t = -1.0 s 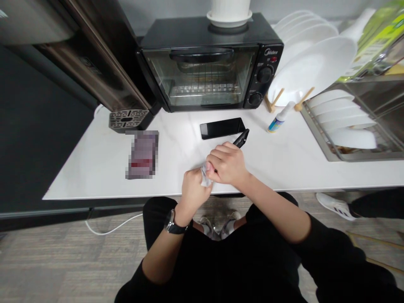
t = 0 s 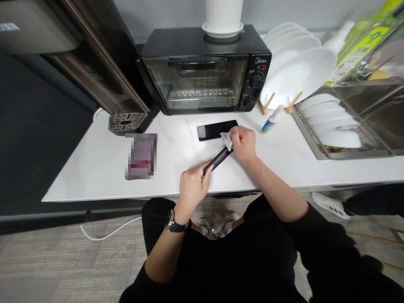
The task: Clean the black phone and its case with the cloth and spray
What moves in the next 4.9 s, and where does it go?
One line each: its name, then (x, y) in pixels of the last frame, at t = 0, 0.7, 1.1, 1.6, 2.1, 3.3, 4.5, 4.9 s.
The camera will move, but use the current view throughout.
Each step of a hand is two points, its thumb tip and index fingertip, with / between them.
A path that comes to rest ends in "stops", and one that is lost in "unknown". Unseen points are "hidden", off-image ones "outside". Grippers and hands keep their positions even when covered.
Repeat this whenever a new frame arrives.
phone in black-edged case: (219, 157) (220, 159) (219, 158) (222, 151) (218, 175) (211, 162) stops
white cleaning cloth: (227, 140) (219, 153) (219, 153) (232, 142) (237, 134) (232, 151) (231, 147) (230, 142)
left hand: (212, 167)/(214, 163) (212, 168)/(215, 161) (211, 166)/(214, 162) (220, 161)/(218, 153) (219, 159)/(220, 163) (209, 162)/(209, 152) stops
right hand: (231, 127)/(231, 143) (224, 140)/(219, 148) (222, 140)/(216, 146) (238, 132)/(237, 157) (241, 135)/(234, 142) (235, 141)/(238, 153) (235, 142)/(234, 146) (236, 142)/(234, 143)

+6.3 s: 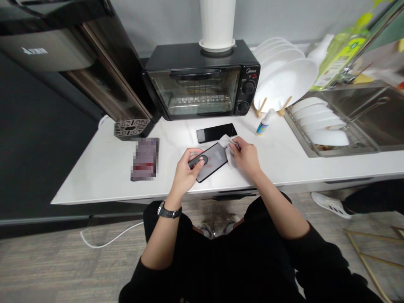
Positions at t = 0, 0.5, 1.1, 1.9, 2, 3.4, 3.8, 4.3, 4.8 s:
left hand: (208, 160)/(202, 154) (208, 161)/(202, 154) (208, 162)/(204, 154) (207, 159)/(202, 152) (208, 160)/(203, 153) (211, 164)/(210, 151) (208, 160)/(204, 148) (209, 161)/(207, 151) (205, 158)/(199, 145)
right hand: (231, 144)/(230, 147) (231, 142)/(232, 148) (230, 141)/(236, 152) (231, 145)/(225, 142) (230, 143)/(230, 147) (231, 141)/(233, 130) (231, 142)/(228, 145) stops

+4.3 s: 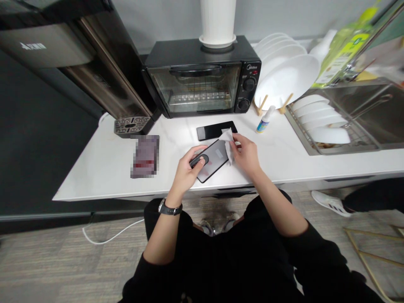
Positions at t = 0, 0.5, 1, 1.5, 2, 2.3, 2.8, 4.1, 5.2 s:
phone in black-edged case: (210, 159) (209, 154) (211, 161) (209, 157) (214, 157) (220, 155) (222, 156) (224, 153) (217, 158)
white cleaning cloth: (229, 143) (228, 143) (230, 146) (232, 146) (226, 149) (199, 166) (210, 164) (195, 177) (225, 151)
left hand: (209, 158)/(207, 148) (205, 156)/(198, 142) (210, 161)/(204, 143) (203, 154)/(198, 146) (211, 161)/(213, 157) (207, 167)/(208, 171) (212, 165)/(213, 168) (209, 164)/(210, 165) (214, 162)/(218, 158)
right hand: (230, 140)/(228, 140) (229, 141)/(227, 142) (231, 140)/(230, 144) (230, 139)/(234, 151) (225, 150)/(216, 143) (203, 168)/(198, 156) (203, 173)/(207, 146) (187, 155)/(189, 148) (228, 133)/(225, 138)

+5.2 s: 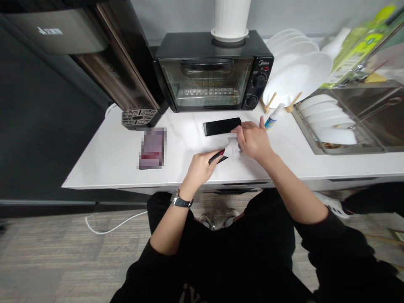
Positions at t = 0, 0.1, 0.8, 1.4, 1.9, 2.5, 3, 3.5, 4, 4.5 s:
phone in black-edged case: (225, 153) (225, 153) (227, 152) (227, 153) (232, 149) (232, 150) (227, 153) (233, 150) (229, 153) (232, 150)
white cleaning cloth: (232, 147) (231, 147) (236, 146) (219, 150) (203, 153) hidden hidden hidden hidden (237, 142)
left hand: (222, 157)/(226, 153) (221, 156)/(225, 153) (223, 156)/(228, 152) (222, 157)/(226, 155) (214, 160)/(217, 162) (218, 158)/(221, 161) (223, 156)/(227, 152) (214, 160)/(217, 164) (224, 156)/(228, 151) (216, 159)/(219, 162)
right hand: (237, 128)/(232, 134) (235, 129)/(229, 134) (232, 132)/(228, 134) (223, 141)/(223, 143) (200, 155)/(200, 150) (218, 144)/(212, 142) (228, 136)/(225, 141) (209, 151)/(205, 150) (233, 138)/(229, 141) (207, 159)/(208, 151)

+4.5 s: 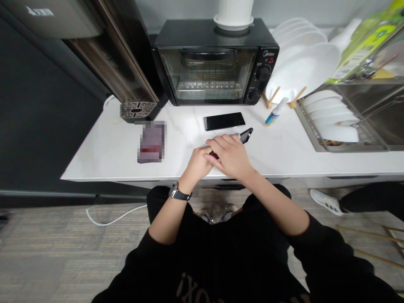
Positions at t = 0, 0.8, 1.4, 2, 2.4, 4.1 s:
white cleaning cloth: (236, 136) (242, 130) (242, 130) (242, 130) (241, 130) (214, 155)
left hand: (215, 154)/(218, 157) (220, 151)/(223, 153) (220, 152)/(225, 151) (217, 152)/(225, 149) (219, 152)/(224, 151) (219, 155)/(222, 155)
right hand: (205, 153)/(207, 145) (222, 146)/(214, 147) (222, 148)/(210, 142) (223, 146)/(207, 136) (224, 145)/(208, 135) (208, 154)/(204, 140)

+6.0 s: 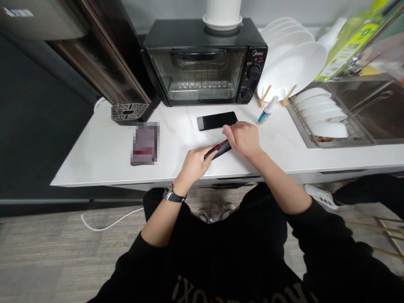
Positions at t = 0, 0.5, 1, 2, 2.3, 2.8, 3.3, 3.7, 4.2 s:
phone in black-edged case: (222, 148) (221, 146) (221, 143) (217, 138) (226, 151) (223, 156) (221, 156) (223, 160) (225, 161)
white cleaning cloth: hidden (235, 135) (238, 140) (247, 128) (249, 125) (229, 136) (226, 135) (227, 134) (230, 140)
right hand: (222, 127)/(226, 136) (187, 153)/(193, 151) (237, 132)/(233, 126) unknown

